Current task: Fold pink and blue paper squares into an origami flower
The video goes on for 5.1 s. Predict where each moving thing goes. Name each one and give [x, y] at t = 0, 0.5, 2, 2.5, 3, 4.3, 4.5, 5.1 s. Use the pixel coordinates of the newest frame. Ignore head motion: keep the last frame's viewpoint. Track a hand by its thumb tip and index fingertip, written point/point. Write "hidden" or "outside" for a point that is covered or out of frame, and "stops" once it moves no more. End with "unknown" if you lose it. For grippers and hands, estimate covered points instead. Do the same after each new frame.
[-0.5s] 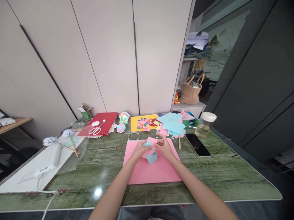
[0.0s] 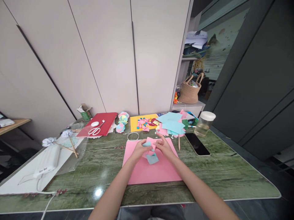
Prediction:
right hand: [156, 143]/[156, 133] [155, 144]/[156, 133] [158, 146]/[154, 145] [159, 146]/[153, 144] [157, 148]/[150, 145] [155, 149]/[156, 152] [155, 149]/[157, 151] [156, 146]/[157, 150]

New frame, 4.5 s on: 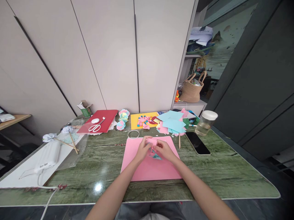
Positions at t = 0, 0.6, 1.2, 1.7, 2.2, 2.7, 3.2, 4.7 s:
left hand: [151, 145]/[152, 139] [152, 146]/[151, 136] [153, 145]/[151, 136] [154, 144]/[149, 143] [152, 144]/[150, 144] [151, 143]/[151, 143] stops
right hand: [155, 147]/[157, 149] [156, 144]/[158, 148] [158, 141]/[156, 142] [155, 143]/[157, 147] [156, 145]/[154, 145] [155, 145]/[153, 146] [155, 144]/[158, 148] [157, 142]/[157, 143]

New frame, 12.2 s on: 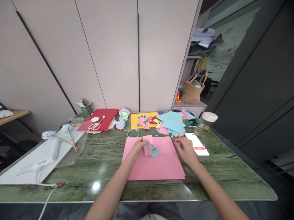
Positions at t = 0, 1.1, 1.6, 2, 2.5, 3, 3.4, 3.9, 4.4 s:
right hand: [177, 143]/[175, 142] [153, 144]/[150, 146] [211, 152]/[207, 148] [212, 151]/[209, 147] [206, 142]/[204, 138] [201, 142]/[199, 138] [201, 142]/[199, 138] [204, 141]/[202, 138] [208, 142]/[205, 142]

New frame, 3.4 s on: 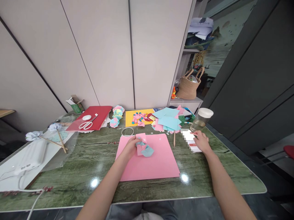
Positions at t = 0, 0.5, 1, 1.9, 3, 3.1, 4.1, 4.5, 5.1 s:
right hand: [196, 138]/[194, 135] [199, 137]/[197, 135] [203, 138]/[200, 138] [147, 137]/[145, 137] [147, 143]/[145, 144] [148, 143]/[145, 144] [148, 143]/[147, 145] stops

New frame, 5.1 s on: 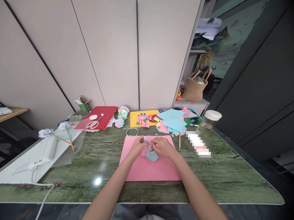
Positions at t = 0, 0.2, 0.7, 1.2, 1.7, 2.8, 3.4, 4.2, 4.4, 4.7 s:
right hand: [154, 144]/[152, 147] [154, 144]/[153, 147] [154, 144]/[153, 146] [156, 142]/[156, 145] [178, 128]/[177, 126] [170, 133]/[173, 134] [155, 137]/[155, 141] [154, 139]/[154, 137] [152, 142]/[153, 136] [152, 142]/[152, 137]

